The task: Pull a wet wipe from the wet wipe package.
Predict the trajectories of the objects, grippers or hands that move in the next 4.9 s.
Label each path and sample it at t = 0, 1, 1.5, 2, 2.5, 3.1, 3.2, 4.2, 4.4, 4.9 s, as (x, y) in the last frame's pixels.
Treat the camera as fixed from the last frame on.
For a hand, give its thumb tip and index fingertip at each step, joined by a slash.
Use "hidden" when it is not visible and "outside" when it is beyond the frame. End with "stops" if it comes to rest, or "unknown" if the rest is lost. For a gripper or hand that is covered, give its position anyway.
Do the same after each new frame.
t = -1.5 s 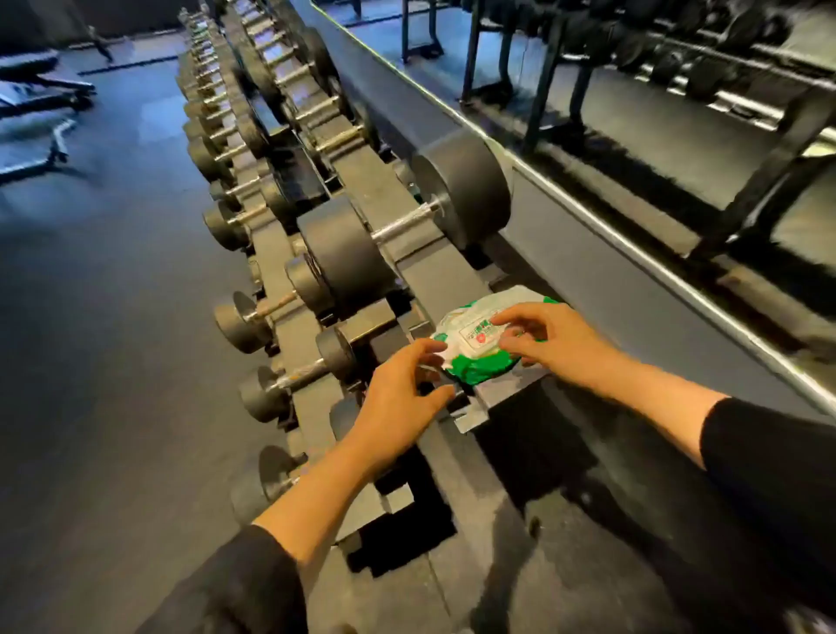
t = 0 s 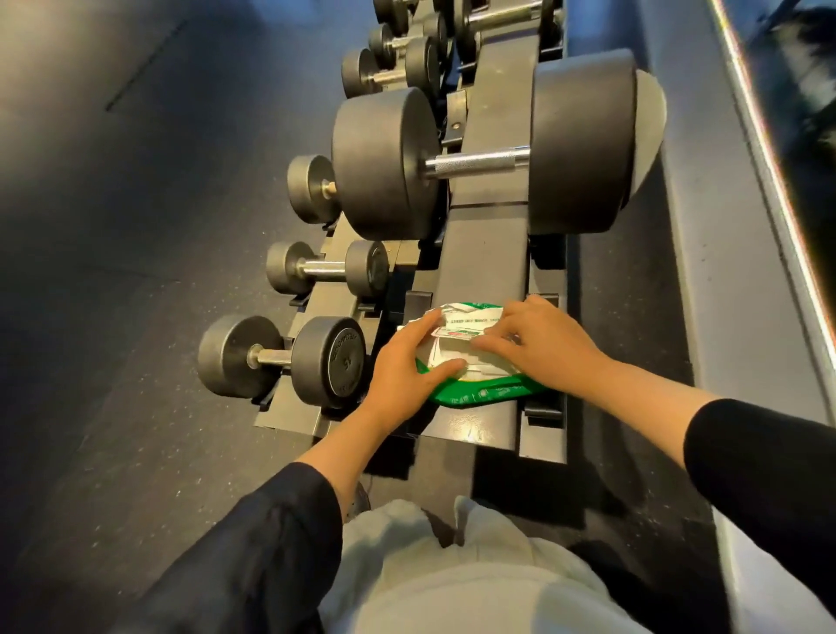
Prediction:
white wet wipe: hidden hidden hidden (470, 345) (505, 326) (440, 336) (441, 336) (456, 316) (471, 263) (459, 213)
left hand: (462, 363)/(439, 312) (464, 368)/(450, 311) (470, 364)/(453, 307) (467, 364)/(448, 300) (459, 361)/(444, 301) (421, 318)/(420, 287) (435, 333)/(429, 300) (447, 320)/(453, 279) (475, 267)/(472, 213) (437, 223)/(448, 163)
right hand: (473, 338)/(480, 338) (467, 339)/(469, 344) (473, 332)/(477, 332) (483, 339)/(483, 339) (529, 313)/(529, 311) (483, 327)/(494, 267) (471, 338)/(494, 268) (474, 337)/(471, 306) (482, 277)/(486, 265) (532, 180)/(533, 182)

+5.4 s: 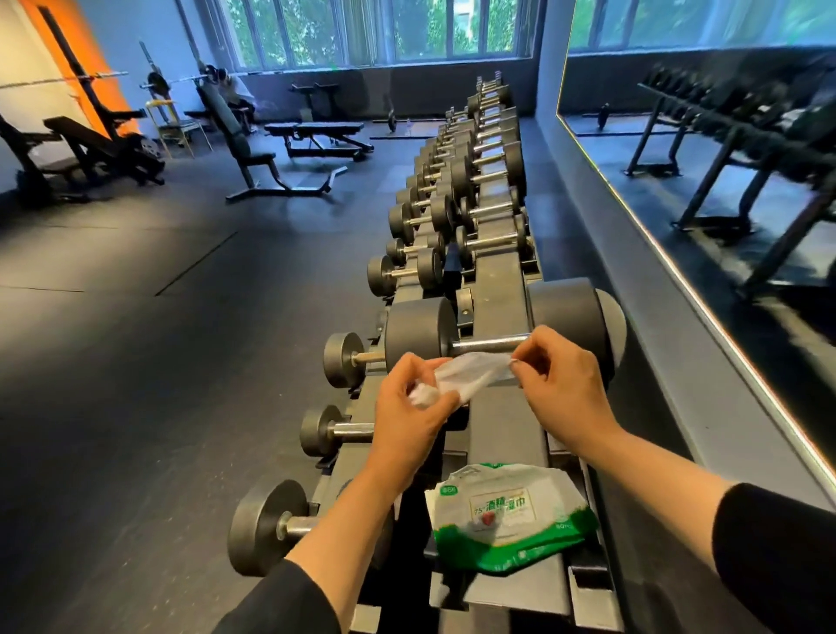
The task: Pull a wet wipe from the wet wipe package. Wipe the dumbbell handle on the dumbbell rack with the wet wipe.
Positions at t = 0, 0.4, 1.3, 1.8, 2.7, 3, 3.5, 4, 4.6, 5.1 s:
white wet wipe: (464, 374) (434, 393) (396, 409) (526, 415) (546, 402) (534, 408) (525, 395) (523, 397) (392, 455) (321, 510)
small white wet wipe piece: hidden hidden hidden hidden hidden hidden hidden hidden (321, 483) (262, 492)
left hand: (459, 393)/(443, 383) (443, 418)/(429, 356) (395, 404)/(402, 379) (523, 427)/(525, 392) (432, 367)/(440, 368) (495, 374)/(491, 370) (520, 392)/(523, 380) (467, 374)/(479, 368) (339, 472)/(342, 459) (273, 498)/(288, 482)
right hand: (513, 362)/(512, 362) (458, 371)/(461, 381) (413, 398)/(406, 391) (534, 397)/(537, 391) (615, 371)/(623, 374) (565, 392)/(558, 378) (523, 407)/(520, 360) (530, 377)/(515, 364) (395, 458)/(384, 444) (321, 520)/(325, 496)

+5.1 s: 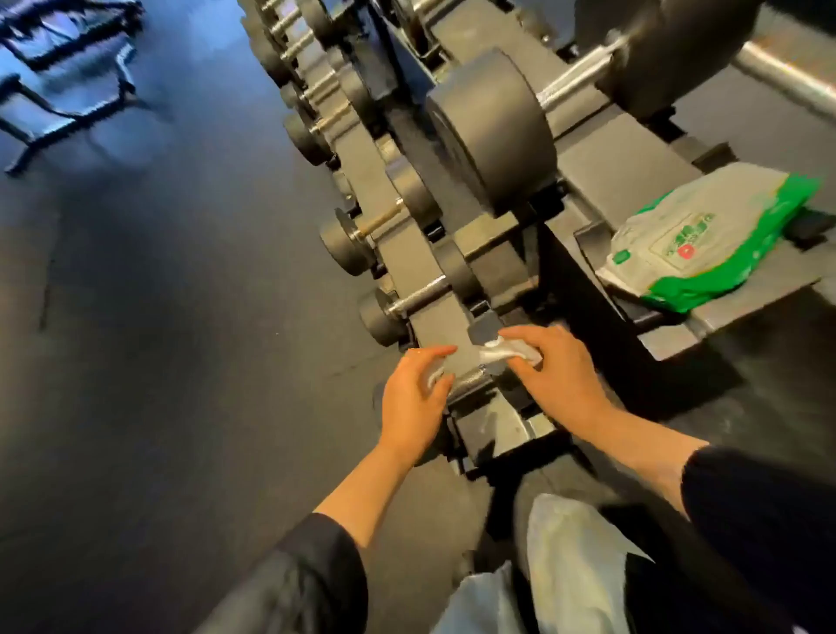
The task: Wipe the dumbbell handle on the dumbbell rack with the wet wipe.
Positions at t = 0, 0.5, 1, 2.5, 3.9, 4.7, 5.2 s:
white wet wipe: (507, 352) (482, 406) (474, 398) (443, 416) (437, 409) (439, 386) (447, 385)
small white wet wipe piece: (434, 375) hidden hidden (434, 378) hidden (451, 337) (449, 338)
left hand: (449, 373)/(456, 348) (431, 378)/(459, 345) (432, 383)/(457, 359) (439, 407)/(457, 362) (433, 390)/(447, 357) (441, 343)/(473, 321) (441, 339)/(466, 333)
right hand: (514, 359)/(500, 338) (484, 412)/(486, 402) (476, 403)/(480, 390) (441, 413)/(442, 411) (436, 408)/(432, 401) (440, 403)/(439, 391) (430, 409)/(429, 394)

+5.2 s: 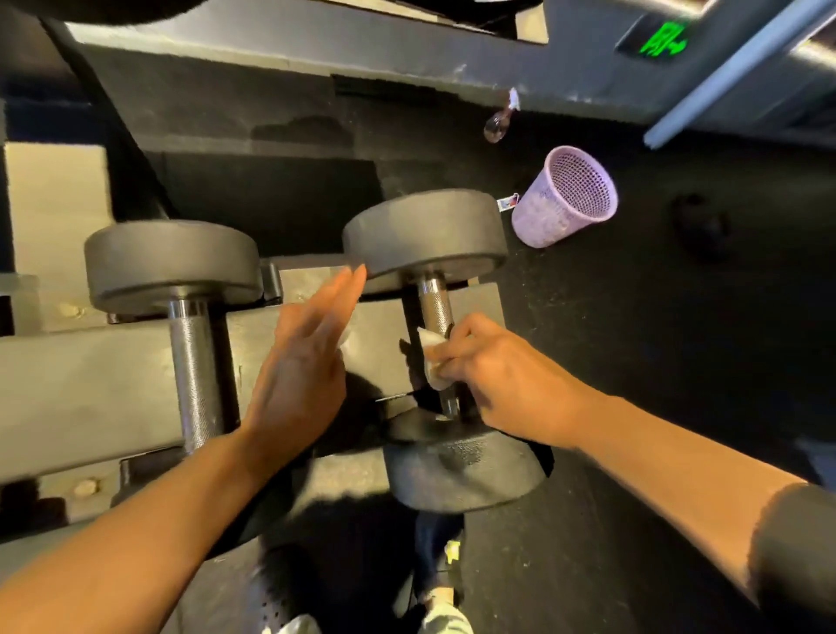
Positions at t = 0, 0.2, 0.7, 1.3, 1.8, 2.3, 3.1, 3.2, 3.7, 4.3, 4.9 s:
white wet wipe: (434, 357) (431, 368) (415, 312) (418, 313) (374, 363) (224, 323) (223, 319) (215, 320) (202, 388) (200, 424) (168, 392)
small white wet wipe piece: (355, 325) (353, 328) (347, 336) (344, 336) (255, 337) (125, 391) (127, 402) (127, 401) (126, 405) (118, 401) (33, 393)
left hand: (324, 358)/(345, 298) (330, 347)/(353, 276) (341, 355)/(351, 269) (335, 347)/(343, 266) (239, 361)/(243, 296) (133, 409)/(106, 347) (140, 417)/(112, 356) (137, 420)/(111, 357) (134, 420)/(104, 357) (134, 423)/(100, 358) (6, 432)/(12, 351)
right hand: (474, 394)/(442, 393) (468, 385)/(427, 379) (450, 364)/(451, 351) (445, 326)/(420, 314) (396, 381)/(374, 367) (232, 328)/(222, 302) (238, 330)/(230, 317) (227, 323)/(219, 322) (216, 390)/(203, 385) (213, 447)/(183, 447) (221, 434)/(179, 423)

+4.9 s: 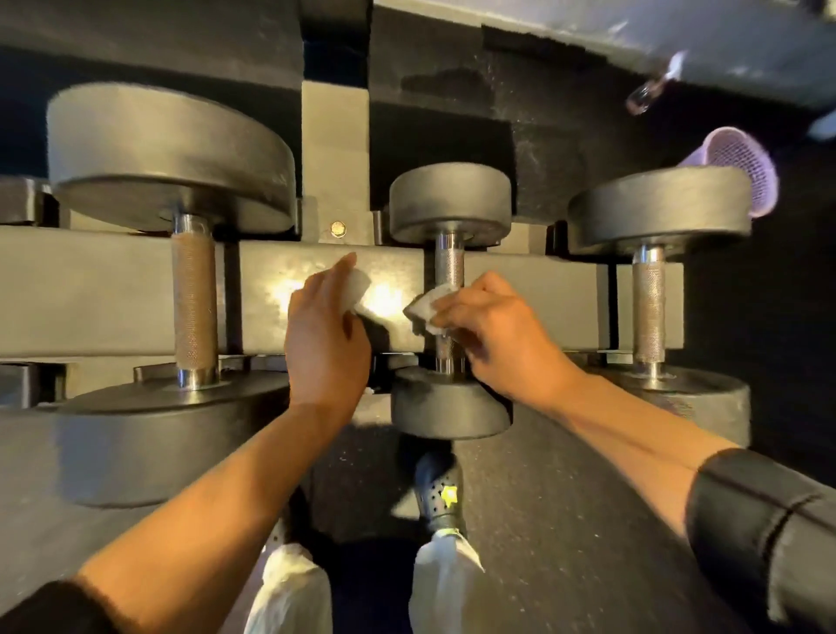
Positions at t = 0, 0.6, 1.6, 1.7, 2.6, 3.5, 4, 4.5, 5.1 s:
white wet wipe: (431, 307) (427, 255) (251, 278) (237, 259) (217, 283) (212, 317) (236, 313) (215, 313) (261, 334)
small white wet wipe piece: (355, 289) (357, 299) (118, 287) (129, 297) (123, 302) stops
left hand: (337, 314)/(346, 254) (335, 309)/(362, 251) (91, 313)/(129, 248) (107, 334)/(123, 252) (91, 341)/(111, 260) (100, 334)/(125, 266) stops
right hand: (466, 350)/(440, 334) (449, 310)/(426, 288) (275, 289)/(251, 264) (252, 270)/(234, 245) (202, 311)/(193, 304) (208, 320)/(208, 304) (237, 306)/(230, 295) (215, 312)/(215, 301) (260, 328)/(261, 313)

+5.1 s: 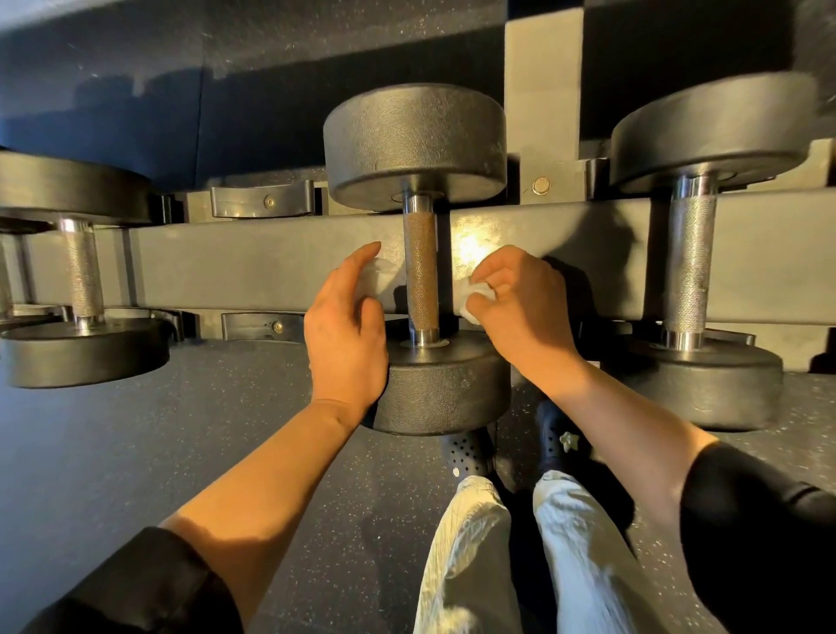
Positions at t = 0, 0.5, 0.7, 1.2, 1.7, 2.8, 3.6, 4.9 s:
white wet wipe: (473, 299) (437, 220) (438, 258) (407, 244) (380, 229) (398, 273) (386, 295) (88, 242)
small white wet wipe piece: (378, 278) (379, 272) (378, 275) (350, 268) (319, 282) (341, 281) (334, 276) (16, 278)
left hand: (364, 301)/(377, 246) (361, 304)/(375, 245) (363, 304)/(375, 246) (345, 278)/(343, 238) (322, 289)/(319, 241) (330, 313)/(329, 257) (328, 314)/(320, 253) (12, 307)/outside
right hand: (472, 294)/(473, 280) (446, 216)/(440, 216) (437, 256)/(422, 247) (427, 261)/(400, 246) (406, 253)/(378, 244) (433, 289)/(397, 283) (407, 299)/(402, 304) (85, 235)/(82, 226)

